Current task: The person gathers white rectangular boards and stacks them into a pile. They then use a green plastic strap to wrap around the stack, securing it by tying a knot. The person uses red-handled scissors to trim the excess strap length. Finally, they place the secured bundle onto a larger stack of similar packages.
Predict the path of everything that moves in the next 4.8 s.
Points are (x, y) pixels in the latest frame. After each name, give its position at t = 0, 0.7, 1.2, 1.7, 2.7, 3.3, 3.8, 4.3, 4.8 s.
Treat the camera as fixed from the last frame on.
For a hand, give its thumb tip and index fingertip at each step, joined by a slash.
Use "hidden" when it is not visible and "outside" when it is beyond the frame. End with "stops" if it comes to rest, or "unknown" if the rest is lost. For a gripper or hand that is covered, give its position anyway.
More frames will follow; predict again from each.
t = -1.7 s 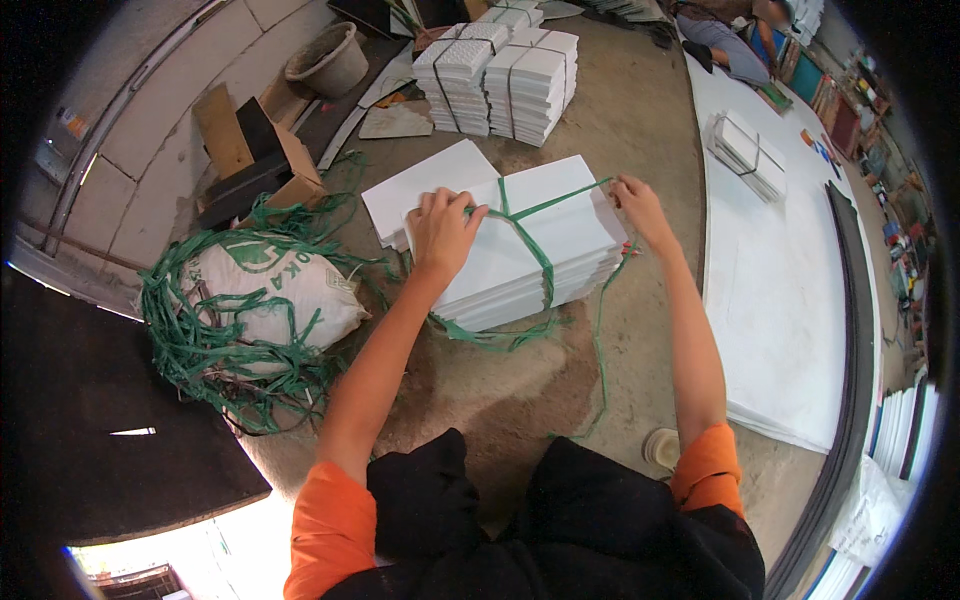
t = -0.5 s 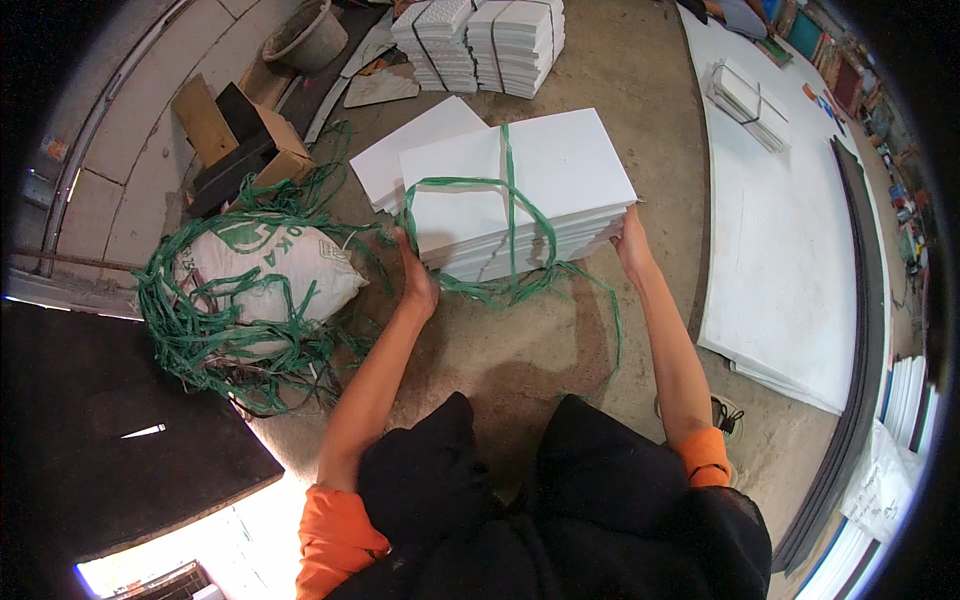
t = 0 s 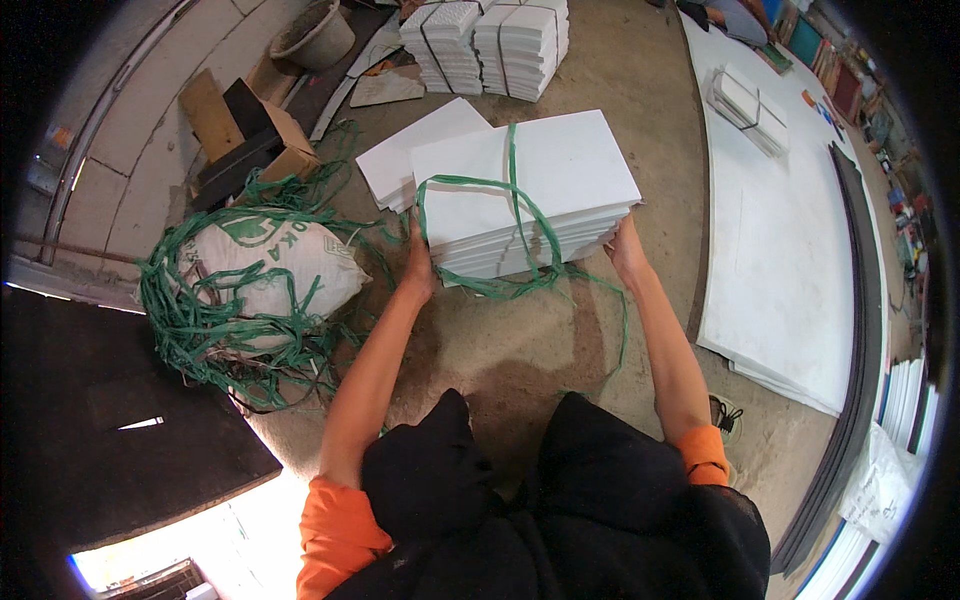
stack of white boards: (523, 192) (499, 200) (508, 193) (515, 188) stops
green plastic strap: (514, 189) (465, 239) (465, 239) (493, 246) (501, 157) (493, 139) (511, 156) (516, 157) (507, 157)
left hand: (410, 214)/(425, 216) (472, 201)/(452, 174) (443, 191)/(397, 178) (492, 241)/(482, 211) (502, 157)/(483, 150) (469, 155)/(458, 162) (452, 185)/(444, 202) (439, 169)/(425, 182) (433, 174)/(424, 186)
right hand: (625, 204)/(606, 206) (581, 214)/(598, 206) (609, 190)/(625, 179) (532, 253)/(556, 244) (604, 141)/(606, 139) (603, 147)/(610, 152) (620, 166)/(624, 169) stops

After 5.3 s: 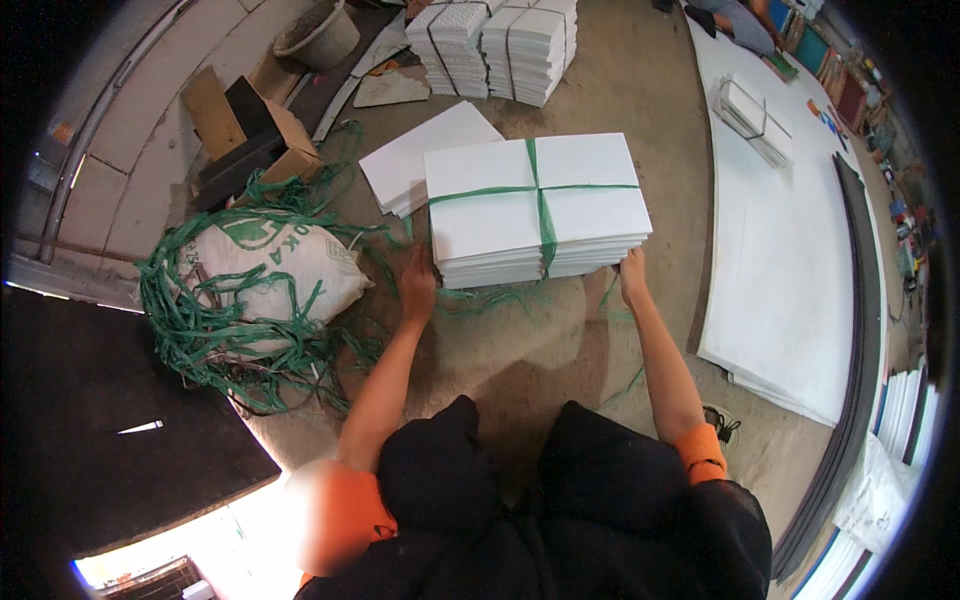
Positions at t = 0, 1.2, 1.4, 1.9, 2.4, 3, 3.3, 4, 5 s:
stack of white boards: (537, 207) (516, 203) (525, 206) (527, 221) (528, 211) (531, 219) (526, 221) (534, 227) (534, 227)
green plastic strap: (538, 189) (517, 168) (544, 204) (555, 218) (559, 210) (582, 224) (551, 221) (560, 222) (561, 231)
left hand: (425, 253)/(426, 250) (414, 256)/(410, 253) (408, 246)/(410, 245) (437, 295)/(427, 274) (451, 279)/(439, 285) (428, 183)/(410, 202) (450, 187)/(435, 190) (504, 163)/(497, 153) (515, 168)/(507, 158)
right hand: (623, 237)/(615, 238) (613, 240)/(601, 242) (633, 233)/(620, 237) (607, 284)/(617, 272) (599, 272)/(613, 279) (625, 189)/(641, 198) (610, 192)/(630, 188) (556, 176)/(566, 175) (531, 158)/(551, 136)

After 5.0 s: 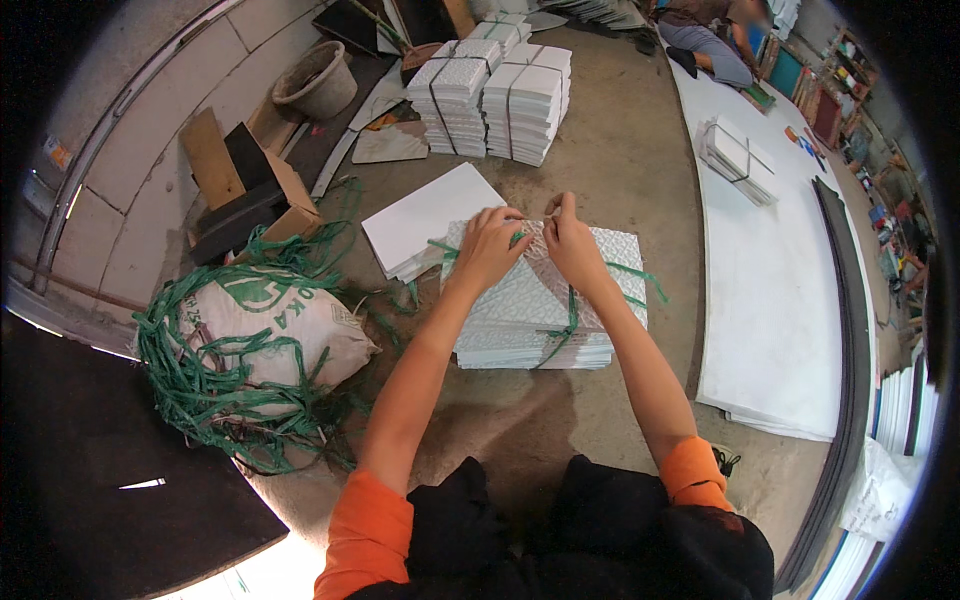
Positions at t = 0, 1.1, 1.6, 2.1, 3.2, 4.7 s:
green plastic strap: (571, 298) (600, 298) (585, 299) (580, 302) (542, 312) (595, 303)
left hand: (527, 238)/(518, 228) (531, 240)/(516, 239) (453, 300)/(429, 278) (500, 265)/(458, 235) (569, 259)/(538, 216) (463, 263)/(475, 220)
right hand: (543, 228)/(561, 205) (636, 194)/(653, 208) (659, 307)/(656, 303) (624, 339)/(626, 342) (612, 324)/(613, 311) (575, 253)/(594, 258)

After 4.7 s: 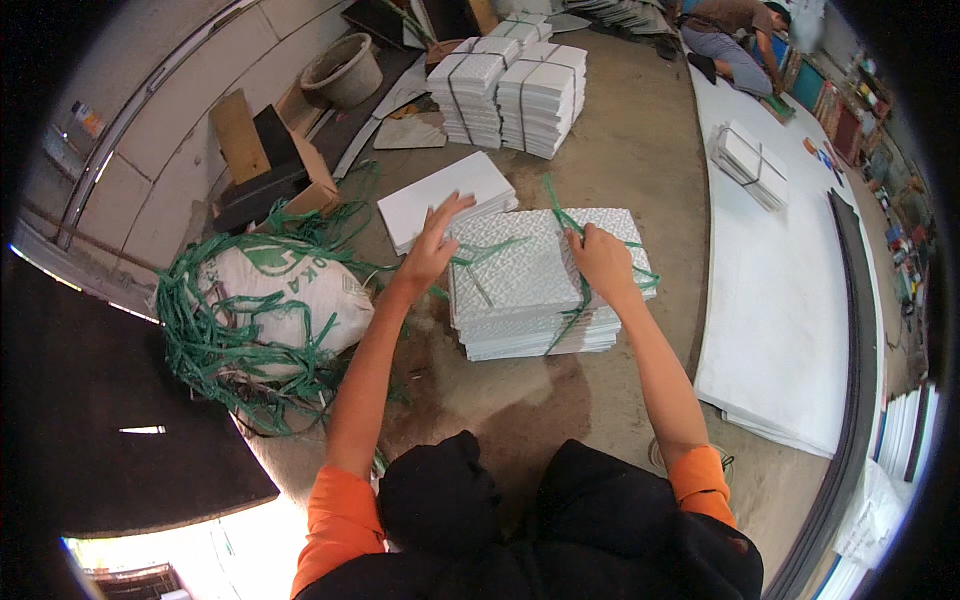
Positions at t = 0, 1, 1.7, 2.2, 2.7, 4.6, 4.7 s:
green plastic strap: (583, 285) (563, 238) (562, 229) (557, 234) (558, 242) (566, 273) (565, 272)
left hand: (456, 239)/(469, 200) (511, 219)/(505, 227) (512, 219)/(507, 235) (525, 228)/(521, 235) (499, 218)/(506, 230) (460, 200)/(467, 208) (460, 200)/(467, 208)
right hand: (564, 235)/(584, 242) (556, 245)/(578, 237) (564, 237)/(574, 238) (562, 237)/(575, 237) (556, 246)/(579, 222) (589, 236)/(598, 226) (581, 236)/(590, 224)

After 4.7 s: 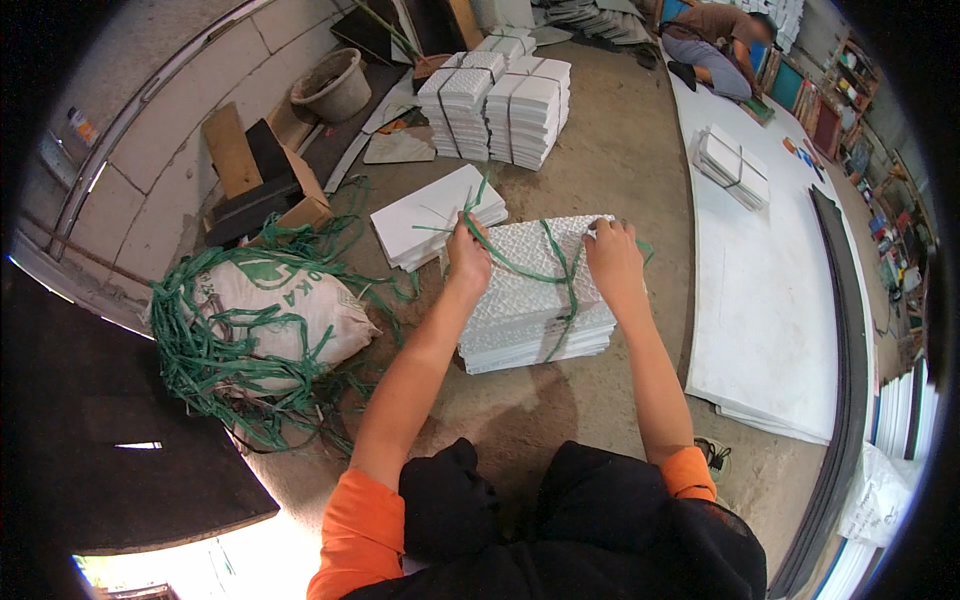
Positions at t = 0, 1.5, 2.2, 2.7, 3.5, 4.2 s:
green plastic strap: (564, 277) (549, 246) (541, 230) (512, 233) (517, 231) (511, 235)
left hand: (462, 210)/(469, 217) (433, 194)/(449, 200) (506, 222)/(516, 228) (493, 209)/(506, 207) (506, 228)/(497, 211) (502, 237)/(492, 241)
right hand: (579, 243)/(588, 231) (547, 242)/(545, 245) (554, 221)/(546, 225) (513, 238)/(512, 231) (508, 230)/(509, 240) (517, 236)/(520, 227)

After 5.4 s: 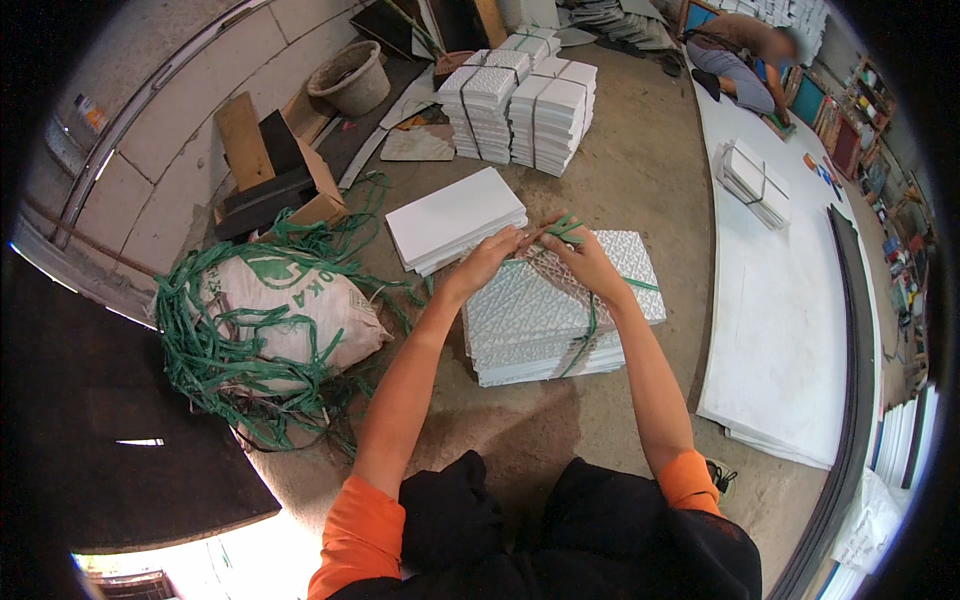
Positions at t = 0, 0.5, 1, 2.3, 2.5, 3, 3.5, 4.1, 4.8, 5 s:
green plastic strap: (558, 242) (559, 271) (553, 279) (526, 267) (529, 265) (530, 262) (533, 258) (493, 254) (491, 273) (494, 273)
left hand: (522, 237)/(529, 245) (503, 243)/(503, 242) (505, 258)/(496, 266) (522, 263)/(519, 261) (525, 264)/(518, 260) (525, 258)/(520, 261) (523, 260)/(521, 250) (450, 247)/(457, 263) (419, 256)/(427, 279) (427, 248)/(433, 276)
right hand: (541, 243)/(533, 237) (556, 282)/(562, 286) (560, 295)/(562, 288) (539, 273)/(537, 235) (541, 274)/(546, 241) (541, 267)/(552, 239) (541, 275)/(544, 258) (505, 255)/(498, 243) (488, 200)/(498, 227) (487, 206)/(500, 230)

